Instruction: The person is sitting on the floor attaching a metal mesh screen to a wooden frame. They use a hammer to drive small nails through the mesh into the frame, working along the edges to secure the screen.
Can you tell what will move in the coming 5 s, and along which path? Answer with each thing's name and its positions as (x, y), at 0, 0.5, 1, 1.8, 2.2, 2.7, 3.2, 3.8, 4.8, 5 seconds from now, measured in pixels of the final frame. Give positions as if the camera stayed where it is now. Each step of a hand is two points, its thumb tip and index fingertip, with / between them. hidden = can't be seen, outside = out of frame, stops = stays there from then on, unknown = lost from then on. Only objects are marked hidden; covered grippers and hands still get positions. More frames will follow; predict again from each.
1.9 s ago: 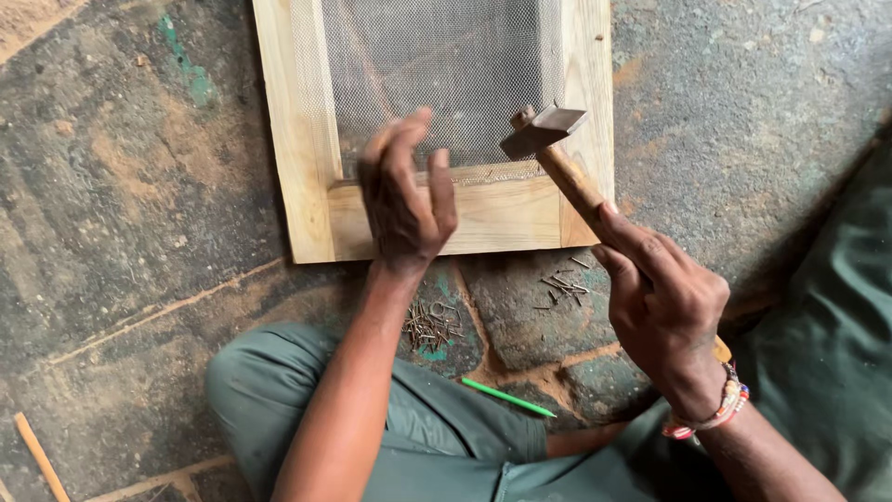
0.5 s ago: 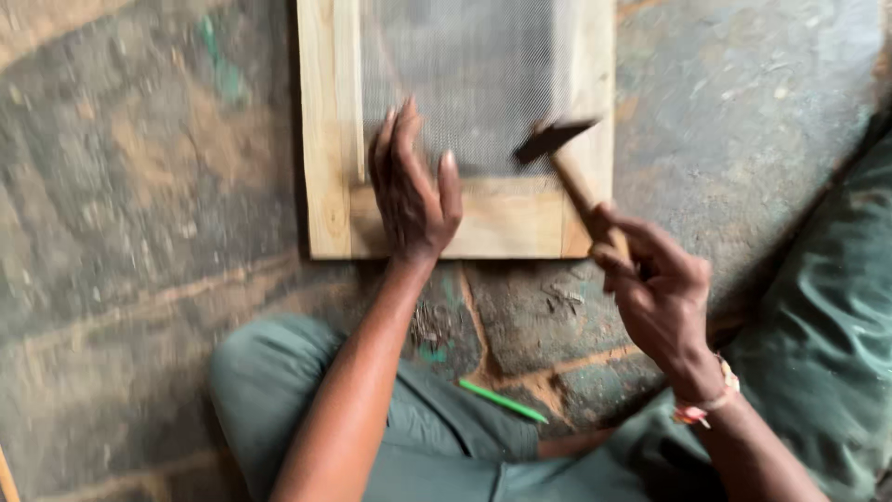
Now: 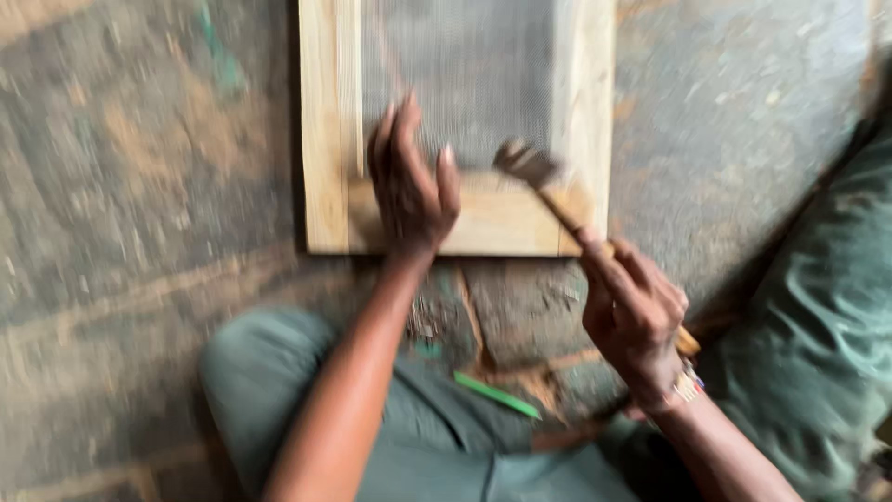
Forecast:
wooden-handled hammer: (583, 234) (585, 227) (683, 210) (673, 212) (659, 221) (661, 227) (660, 228) (625, 243) (527, 236) (528, 233)
wooden frame with mesh screen: (457, 117) (439, 96) (445, 119) (460, 119) stops
small nail: hidden hidden hidden hidden (442, 163) (453, 169) (446, 171) (448, 178) (447, 182) (450, 185)
left hand: (443, 144)/(409, 96) (423, 135)/(379, 92) (303, 152)/(280, 166) (510, 291)/(506, 287) (432, 167)/(432, 160) (446, 170)/(439, 171) (435, 169)/(433, 172) (430, 179)/(431, 184) (430, 193)/(439, 183) (433, 187)/(442, 187)
right hand: (595, 248)/(587, 222) (594, 249)/(581, 216) (647, 209)/(664, 203) (638, 203)/(648, 199) (625, 214)/(641, 204) (625, 221)/(638, 212) (624, 224)/(638, 213) (595, 250)/(626, 222) (528, 273)/(531, 217) (532, 266)/(532, 210)

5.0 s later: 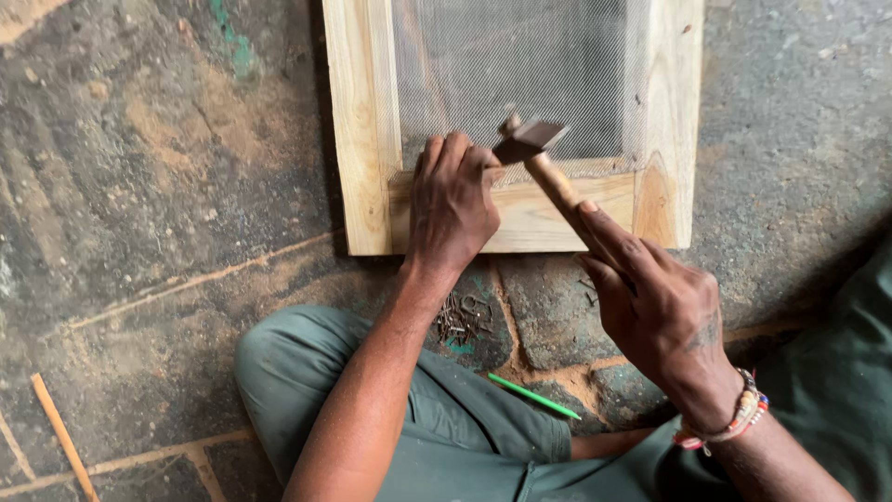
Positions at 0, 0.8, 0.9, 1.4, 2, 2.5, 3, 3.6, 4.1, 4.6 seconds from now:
wooden-handled hammer: (585, 223) (588, 218) (582, 218) (609, 209) (594, 218) (588, 221) (603, 220) (654, 234) stops
wooden frame with mesh screen: (513, 117) (508, 106) (507, 108) (504, 105) (503, 100) (502, 95) (513, 81) (538, 146) stops
left hand: (475, 168)/(486, 169) (378, 120)/(330, 103) (383, 122)/(335, 106) (395, 119)/(351, 104) (402, 119)/(354, 103) (406, 119)/(354, 104) (410, 125)/(369, 107) (445, 241)/(444, 239) (448, 293)/(446, 279) (444, 291)/(441, 279)
right hand: (587, 258)/(592, 198) (589, 258)/(602, 207) (587, 261)/(591, 207) (605, 241)/(622, 190) (598, 265)/(599, 201) (597, 261)/(580, 209) (609, 255)/(596, 213) (633, 258)/(666, 197) (626, 259)/(664, 195) (624, 258)/(662, 194)

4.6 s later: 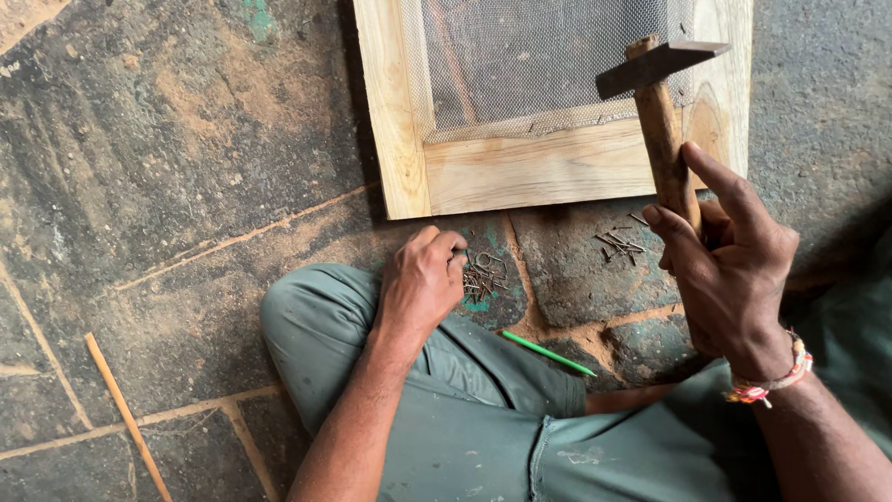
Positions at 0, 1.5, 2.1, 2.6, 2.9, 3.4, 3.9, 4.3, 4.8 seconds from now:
wooden-handled hammer: (675, 192) (672, 185) (672, 181) (670, 180) (667, 179) (663, 176) (660, 173) stops
left hand: (463, 256)/(460, 245) (461, 265)/(466, 257) (464, 265)/(464, 261) (478, 270)/(471, 263) (467, 247)/(467, 247) (474, 252)/(468, 254) (474, 245)/(475, 250) (455, 226)/(471, 218) (457, 219)/(466, 209)
right hand: (648, 216)/(690, 145) (642, 216)/(682, 142) (643, 213)/(684, 137) (640, 211)/(682, 133) (639, 209)/(681, 131) (634, 205)/(676, 128) (633, 205)/(674, 126) (632, 203)/(670, 126) (629, 204)/(665, 126)

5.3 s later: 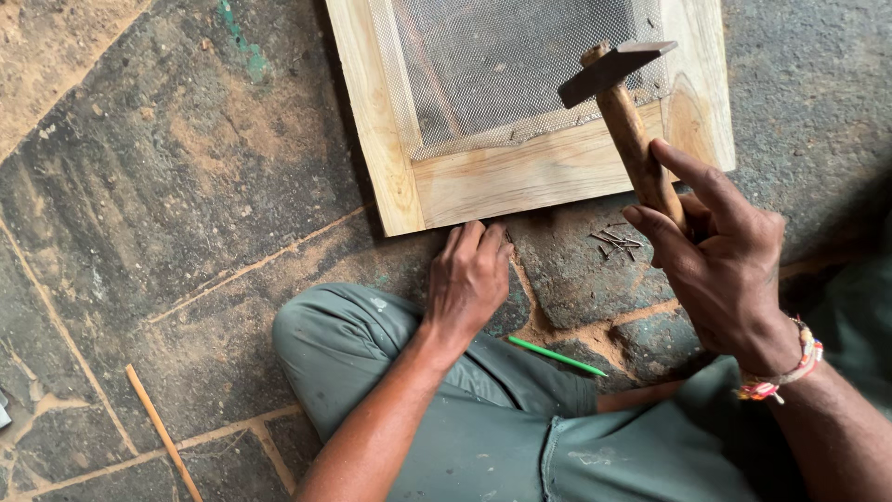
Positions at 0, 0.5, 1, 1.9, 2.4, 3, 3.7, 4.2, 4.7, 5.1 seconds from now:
wooden-handled hammer: (652, 188) (655, 185) (657, 186) (658, 194) (618, 196) (571, 175) (576, 175) (571, 168) (574, 180) (573, 193)
wooden frame with mesh screen: (535, 96) (535, 96) (535, 96) (535, 96) (535, 96) (535, 96) (526, 84) (525, 77) (519, 74) (526, 90)
left hand: (505, 244)/(497, 227) (506, 247)/(504, 241) (446, 133)/(442, 132) (457, 143)/(451, 144) (463, 147)/(458, 153) (472, 149)/(466, 153) (383, 116)/(328, 103) (405, 117)/(354, 100) (412, 114)/(359, 97) (413, 115)/(364, 99)
right hand: (631, 218)/(659, 143) (631, 216)/(661, 140) (634, 220)/(663, 144) (637, 227)/(660, 153) (610, 233)/(625, 165) (569, 202)/(557, 138) (578, 212)/(573, 147) (574, 211)/(558, 157) (581, 224)/(573, 164) (586, 229)/(580, 173)

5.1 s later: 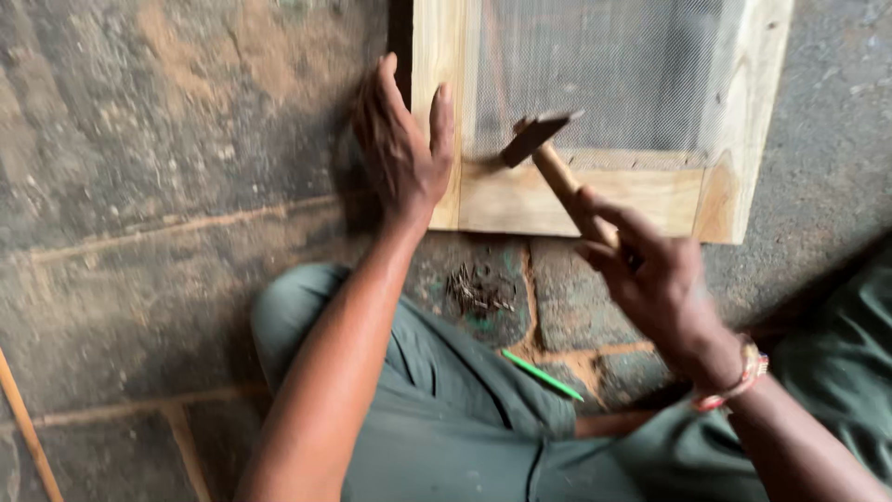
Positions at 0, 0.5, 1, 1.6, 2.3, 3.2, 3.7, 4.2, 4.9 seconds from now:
wooden-handled hammer: (583, 216) (578, 220) (629, 263) (655, 274) (650, 272) (647, 280) (637, 284) (642, 266) (615, 126)
small nail: hidden hidden hidden hidden hidden (454, 95) (458, 101) (459, 108) (469, 114)
left hand: (441, 90)/(387, 54) (440, 95)/(389, 58) (450, 93)/(399, 54) (456, 194)/(466, 181) (482, 220)/(479, 208) (447, 97)/(444, 89) (445, 104)/(449, 99) (453, 105)/(450, 80) (459, 111)/(448, 65)
right hand: (587, 253)/(594, 198) (588, 249)/(574, 200) (615, 286)/(645, 228) (640, 283)/(675, 226) (633, 285)/(668, 226) (631, 294)/(665, 237) (623, 303)/(655, 244) (626, 283)/(655, 221) (595, 121)/(581, 90)

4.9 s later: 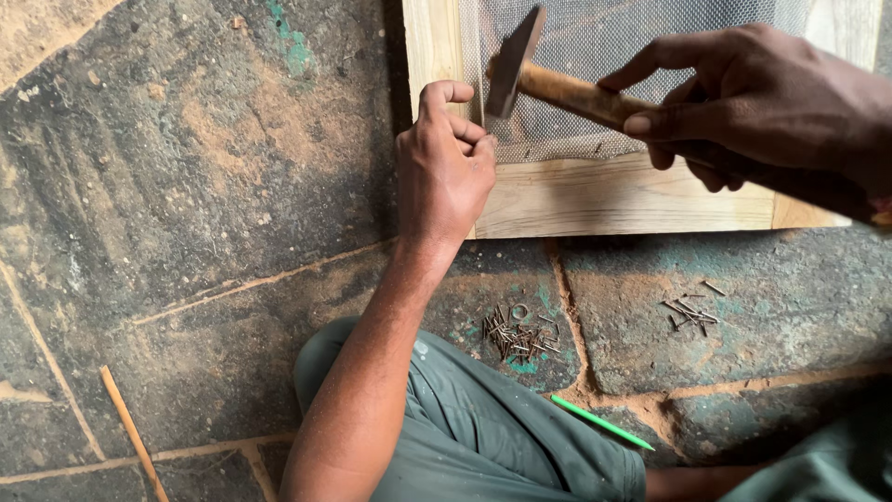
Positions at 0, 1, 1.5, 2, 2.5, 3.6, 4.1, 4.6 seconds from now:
wooden-handled hammer: (662, 125) (652, 127) (677, 157) (653, 209) (578, 212) (588, 204) (571, 209) (576, 220)
wooden frame with mesh screen: (634, 107) (634, 107) (634, 107) (634, 107) (634, 107) (625, 96) (620, 89) (614, 93)
left hand: (483, 134)/(464, 91) (486, 143)/(463, 126) (490, 143)/(491, 132) (488, 149)/(484, 145) (489, 152)/(481, 147) (437, 140)/(411, 106) (442, 133)/(414, 102) (441, 132)/(417, 101)
right hand: (635, 125)/(617, 90) (630, 129)/(613, 101) (677, 166)/(656, 124) (656, 238)/(649, 183) (583, 251)/(582, 196) (585, 239)/(605, 188) (576, 247)/(575, 196) (574, 253)/(581, 197)

